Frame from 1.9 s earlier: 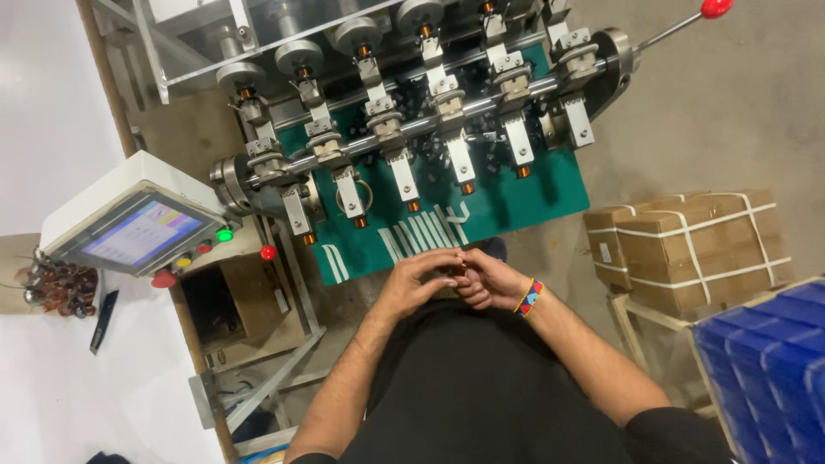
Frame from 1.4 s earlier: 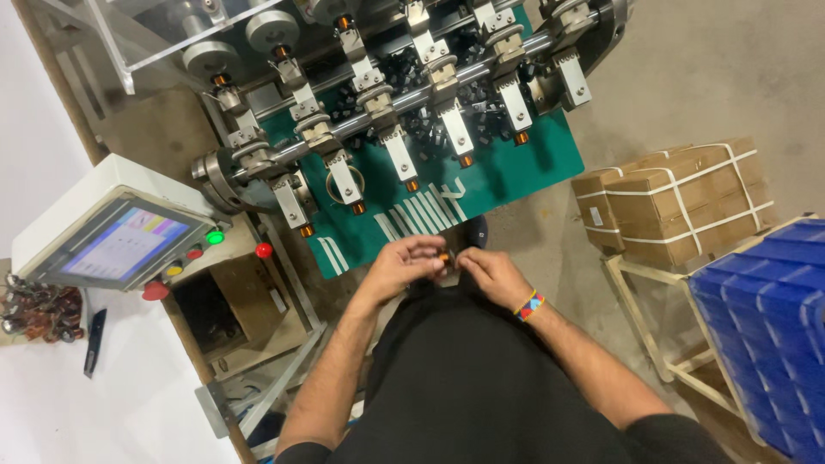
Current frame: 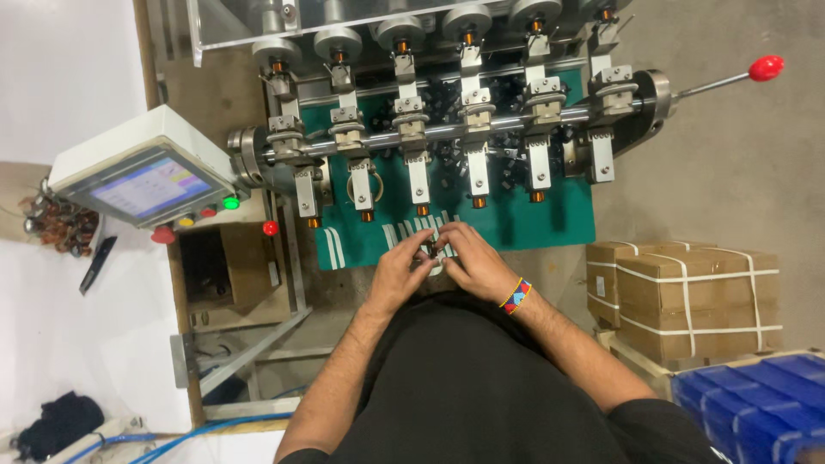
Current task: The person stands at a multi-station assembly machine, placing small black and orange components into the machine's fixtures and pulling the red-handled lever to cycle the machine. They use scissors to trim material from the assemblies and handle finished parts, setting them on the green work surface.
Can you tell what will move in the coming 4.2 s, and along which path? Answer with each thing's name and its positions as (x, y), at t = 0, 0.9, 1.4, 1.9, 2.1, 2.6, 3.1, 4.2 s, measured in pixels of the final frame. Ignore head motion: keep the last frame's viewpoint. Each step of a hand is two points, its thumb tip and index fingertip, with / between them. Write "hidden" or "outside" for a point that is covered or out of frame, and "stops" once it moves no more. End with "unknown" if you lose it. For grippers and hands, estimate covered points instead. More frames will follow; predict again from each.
copper coil on black bobbin: (432, 247) (397, 265) (394, 274) (439, 263) (461, 255) (487, 246) (508, 239) (530, 192)
white tape strip: (438, 262) (404, 269) (403, 273) (445, 260) (469, 252) hidden hidden hidden
left hand: (434, 261)/(430, 229) (393, 275)/(397, 257) (382, 267)/(398, 263) (444, 276)/(442, 234) (462, 269)/(459, 228) (488, 245)/(487, 241) (491, 240)/(484, 241) (447, 290)/(461, 263)
right hand: (447, 261)/(442, 243) (411, 276)/(413, 281) (409, 275)/(401, 267) (451, 262)/(451, 253) (475, 255)/(475, 247) (515, 261)/(509, 230) (508, 242)/(504, 230) (467, 256)/(455, 274)

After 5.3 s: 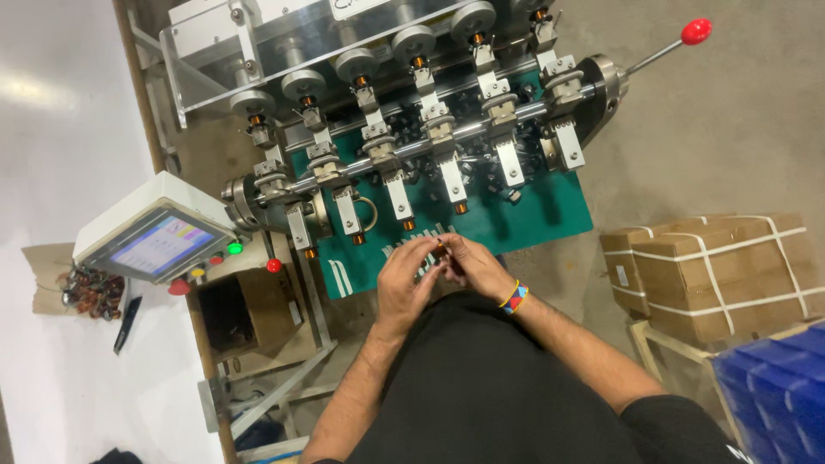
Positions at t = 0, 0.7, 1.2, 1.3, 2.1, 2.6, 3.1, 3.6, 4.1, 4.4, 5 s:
copper coil on black bobbin: (441, 254) (478, 266) (443, 256) (428, 261) (404, 277) (420, 269) (461, 268) (470, 259) (527, 218) (529, 203) (529, 203)
copper coil on black bobbin: (460, 208) (460, 208) (460, 208) (460, 208) (460, 208) (460, 208) (460, 208) (460, 208) (460, 208) (460, 208) (412, 297)
white tape strip: (454, 239) (454, 239) (454, 239) (454, 239) (419, 276) (439, 276) (463, 257) (474, 256) hidden hidden hidden
left hand: (440, 266)/(432, 243) (482, 273)/(485, 252) (447, 261)/(438, 246) (434, 269)/(424, 253) (409, 290)/(403, 260) (425, 279)/(425, 260) (453, 270)/(459, 257) (480, 266)/(462, 237) (469, 280)/(457, 269) (454, 286)/(445, 274) (408, 305)/(417, 282)
right hand: (455, 236)/(431, 245) (493, 262)/(492, 268) (457, 279)/(456, 289) (452, 257)/(452, 244) (415, 282)/(415, 265) (449, 294)/(447, 297) (471, 256)/(471, 241) (484, 250)/(483, 245) (522, 221)/(521, 208) (475, 208)/(463, 210) (427, 274)/(424, 303)

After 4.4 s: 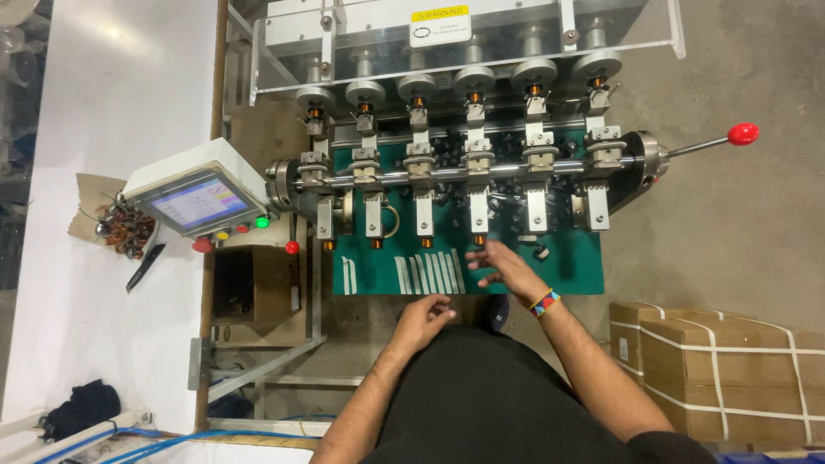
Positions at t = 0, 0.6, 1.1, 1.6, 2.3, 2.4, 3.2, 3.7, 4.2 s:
copper coil on black bobbin: (480, 238) (411, 313) (424, 278) (469, 275) (479, 278) (485, 282) (416, 287) (404, 285) (436, 285)
white tape strip: (458, 271) (458, 271) (458, 271) (458, 271) (458, 271) (458, 271) (458, 271) (418, 311) (451, 305)
left hand: (452, 314)/(447, 300) (404, 321)/(419, 301) (422, 293)/(425, 267) (466, 291)/(466, 263) (476, 287)/(472, 264) (481, 293)/(482, 270) (420, 295)/(416, 276) (412, 296)/(409, 278) (440, 297)/(444, 277)
right hand: (491, 246)/(480, 244) (430, 296)/(420, 323) (443, 284)/(426, 282) (490, 258)/(446, 251) (498, 298)/(494, 297) (498, 303)/(494, 305) (460, 264)/(461, 246) (421, 318)/(422, 304) (450, 319)/(452, 319)

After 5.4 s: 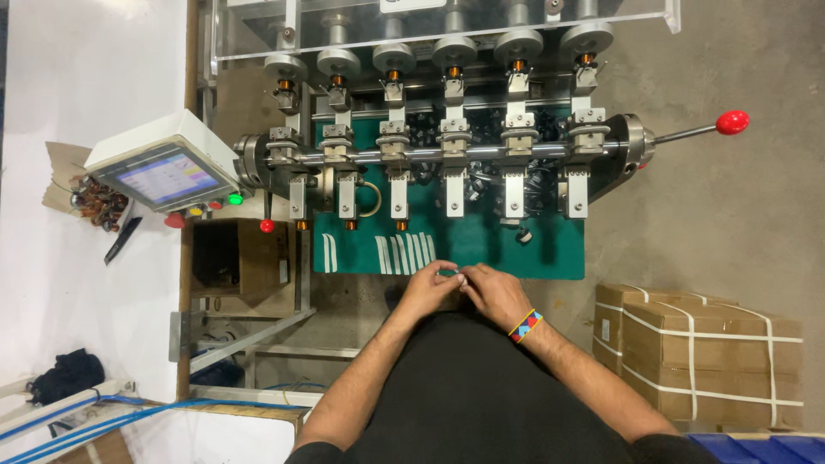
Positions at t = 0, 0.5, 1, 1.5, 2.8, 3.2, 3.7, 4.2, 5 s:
copper coil on black bobbin: (459, 275) (506, 229) stops
copper coil on black bobbin: (400, 224) (400, 224) (390, 295) (409, 293) (432, 260) (386, 281) (378, 270) (414, 268) (457, 274)
white tape strip: (431, 249) (431, 249) (431, 249) (431, 249) (431, 249) (431, 249) (384, 299) (431, 279) (462, 273)
left hand: (462, 278)/(458, 266) (414, 285)/(412, 272) (385, 301)/(397, 282) (411, 306)/(420, 281) (431, 273)/(430, 252) (389, 290)/(389, 271) (387, 282)/(387, 259) (423, 279)/(425, 260) (458, 286)/(451, 248)
right hand: (467, 287)/(465, 275) (422, 232)/(413, 227) (422, 280)/(407, 299) (428, 278)/(414, 257) (428, 292)/(430, 290) (437, 244)/(438, 228) (388, 292)/(390, 281) (433, 295)/(433, 304) (465, 268)/(465, 264)

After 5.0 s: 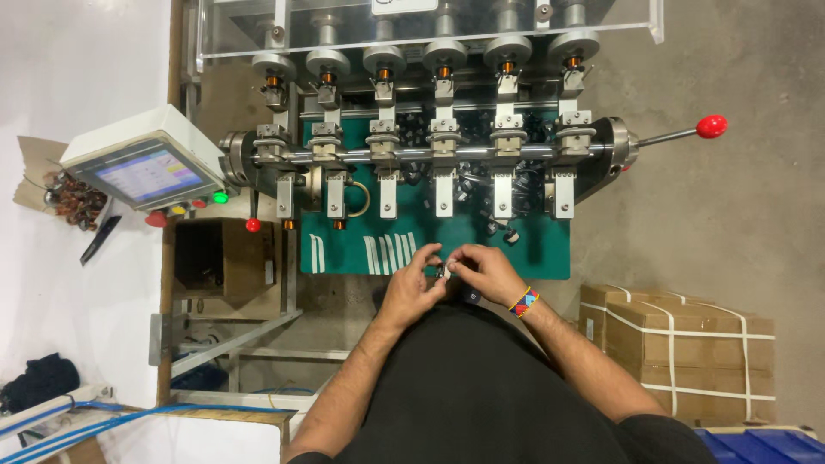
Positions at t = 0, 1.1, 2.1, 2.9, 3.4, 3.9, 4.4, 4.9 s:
copper coil on black bobbin: (442, 272) (489, 239) stops
copper coil on black bobbin: (339, 224) (339, 224) (399, 293) (384, 286) (366, 269) (377, 268) (395, 276) (420, 271)
white tape strip: (412, 245) (412, 245) (412, 245) (412, 245) (377, 290) (395, 282) (403, 277) (426, 272)
left hand: (443, 284)/(436, 246) (346, 229)/(351, 233) (400, 294)/(408, 276) (389, 296)/(383, 279) (377, 281)/(370, 253) (385, 279)/(388, 260) (399, 281)/(407, 264) (423, 281)/(413, 245)
right hand: (450, 266)/(450, 262) (380, 247)/(386, 226) (418, 278)/(419, 278) (417, 240)/(418, 223) (388, 292)/(386, 276) (400, 299)/(400, 298) (418, 255)/(423, 247) (430, 270)/(424, 258)

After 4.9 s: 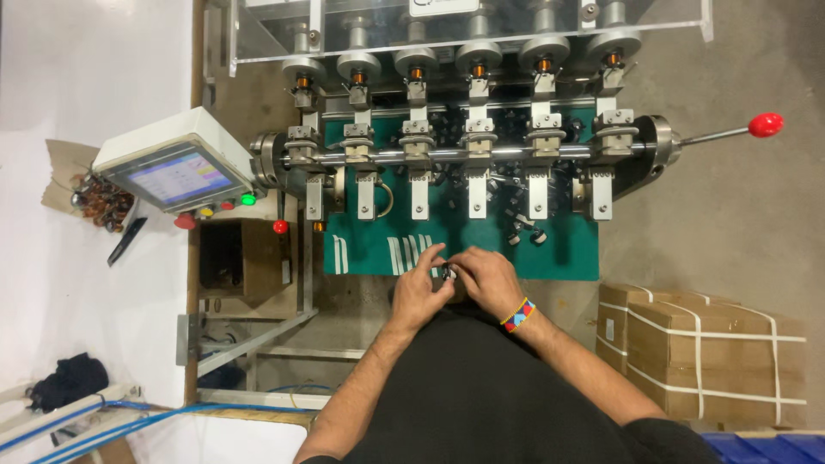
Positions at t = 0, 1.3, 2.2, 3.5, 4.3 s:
copper coil on black bobbin: (446, 272) (494, 250) stops
copper coil on black bobbin: (318, 226) (329, 242) (411, 250) (392, 269) (387, 268)
white tape strip: (429, 242) (429, 242) hidden (419, 294) (413, 274)
left hand: (447, 282)/(437, 245) (341, 258)/(340, 246) (422, 262)/(426, 241) (406, 283)/(409, 263) (392, 268)/(403, 257)
right hand: (456, 271)/(451, 259) (363, 232)/(357, 255) (425, 271)/(426, 271) (416, 274)/(421, 255) (416, 277)/(420, 275)

